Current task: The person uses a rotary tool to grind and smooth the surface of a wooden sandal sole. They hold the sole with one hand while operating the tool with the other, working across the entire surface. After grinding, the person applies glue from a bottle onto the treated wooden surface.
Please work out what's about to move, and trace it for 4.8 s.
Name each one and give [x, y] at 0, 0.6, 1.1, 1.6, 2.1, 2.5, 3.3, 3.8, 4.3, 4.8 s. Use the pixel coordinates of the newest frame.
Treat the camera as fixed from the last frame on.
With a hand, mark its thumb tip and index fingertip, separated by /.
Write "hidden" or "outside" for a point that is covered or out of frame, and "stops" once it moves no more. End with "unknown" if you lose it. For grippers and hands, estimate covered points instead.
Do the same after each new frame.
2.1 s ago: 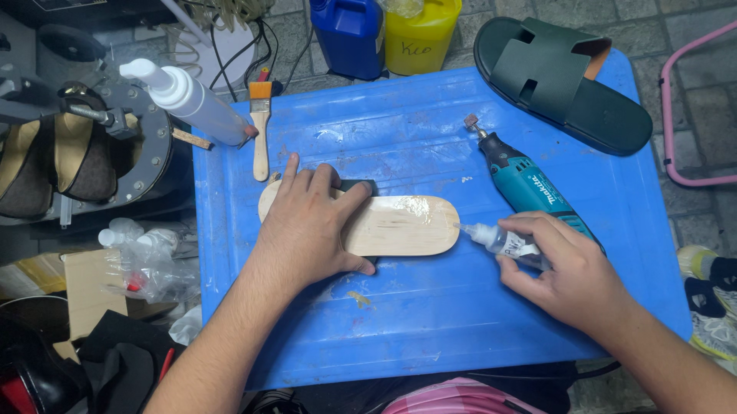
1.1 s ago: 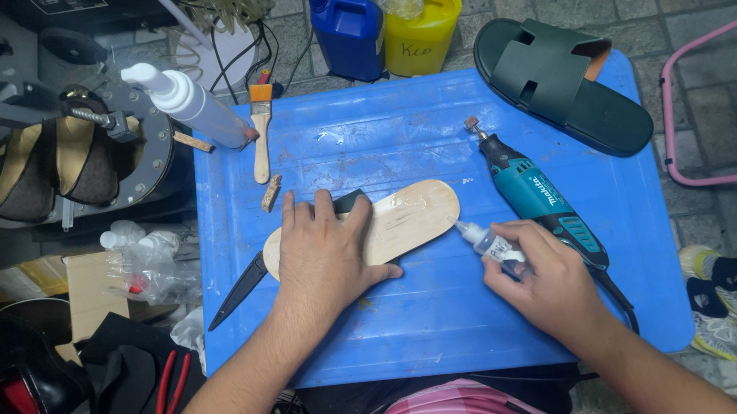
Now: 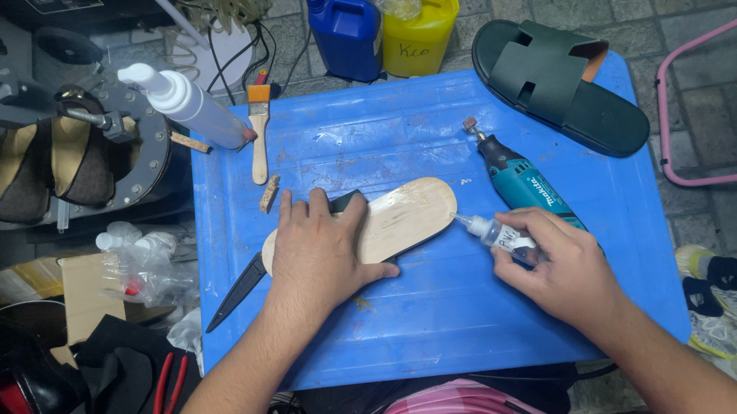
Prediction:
sandal with pale wooden sole: [359, 229] [360, 229] [361, 241] [366, 249] [361, 249] [362, 252] [375, 230] [377, 232] [373, 223] [377, 223]
small clear glue bottle: [504, 238] [493, 246] [489, 236] [481, 229] [470, 235] [469, 230] [460, 215] [462, 203] [464, 193] [423, 208]
left hand: [395, 280]/[359, 199] [394, 280]/[360, 200] [406, 280]/[354, 208] [415, 275]/[351, 215] [407, 279]/[343, 216] [367, 322]/[315, 238] [396, 290]/[327, 220] [370, 150]/[389, 151] [353, 131]/[388, 153] [353, 132]/[390, 152]
right hand: [496, 255]/[500, 216] [484, 261]/[493, 223] [479, 254]/[489, 220] [469, 247]/[478, 214] [461, 251]/[470, 218] [461, 247]/[468, 213] [455, 233]/[455, 199] [456, 222]/[459, 186] [456, 214]/[451, 181] [411, 227]/[415, 184]

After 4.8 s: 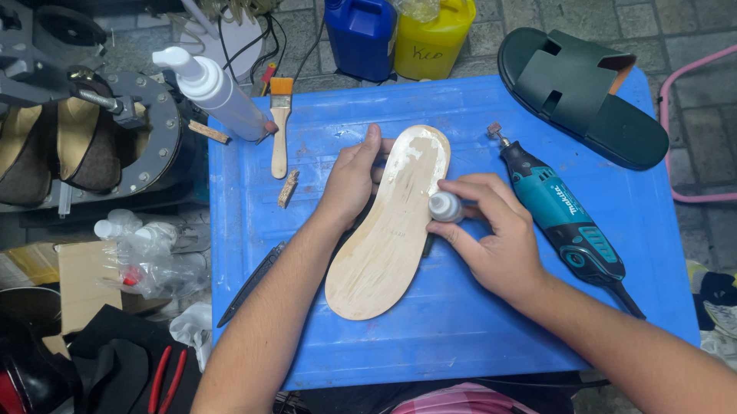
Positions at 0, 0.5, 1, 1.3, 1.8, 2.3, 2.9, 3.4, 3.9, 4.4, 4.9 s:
sandal with pale wooden sole: [393, 222] [394, 223] [395, 222] [395, 223] [392, 223] [391, 212] [390, 211] [393, 204] [393, 204] [392, 202] [390, 198]
small clear glue bottle: [448, 208] [484, 206] [475, 235] [477, 222] [469, 240] [464, 245] [464, 238] [470, 234] [472, 236] [473, 241] [476, 259]
left hand: [375, 128]/[408, 151] [382, 136]/[407, 155] [382, 136]/[405, 154] [379, 133]/[404, 154] [361, 123]/[405, 158] [331, 123]/[388, 145] [312, 128]/[376, 142] [299, 133]/[363, 134] [298, 134]/[367, 136] [296, 135]/[362, 136] [291, 138]/[353, 134]
right hand: [434, 226]/[441, 183] [473, 223]/[477, 185] [470, 248]/[469, 214] [471, 239]/[471, 203] [465, 251]/[462, 216] [464, 255]/[455, 223] [465, 252]/[457, 224] [471, 250]/[459, 222] [475, 252]/[463, 223] [477, 256]/[465, 228] [476, 270]/[466, 240]

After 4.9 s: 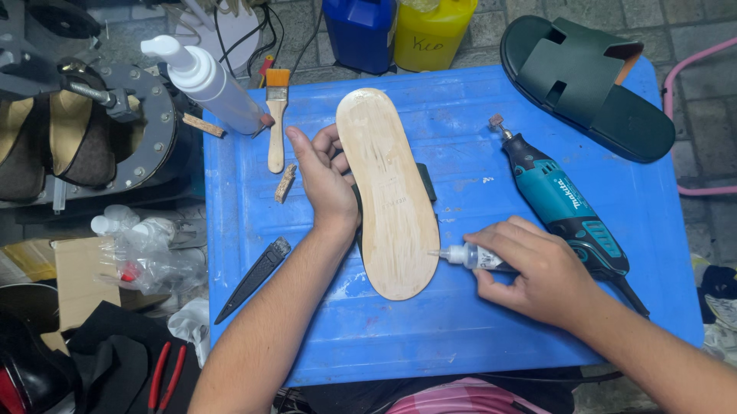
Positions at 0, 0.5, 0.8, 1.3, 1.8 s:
sandal with pale wooden sole: [391, 194] [390, 190] [377, 197] [380, 203] [385, 204]
small clear glue bottle: [480, 258] [479, 269] [500, 242] [506, 227] [502, 249]
left hand: [289, 132]/[354, 128] [286, 132]/[340, 118] [280, 152]/[305, 135] [347, 211]/[390, 157] [389, 204]/[422, 186]
right hand: [480, 268]/[470, 238] [479, 281]/[473, 249] [494, 263]/[493, 223] [503, 251]/[498, 211] [502, 270]/[479, 233]

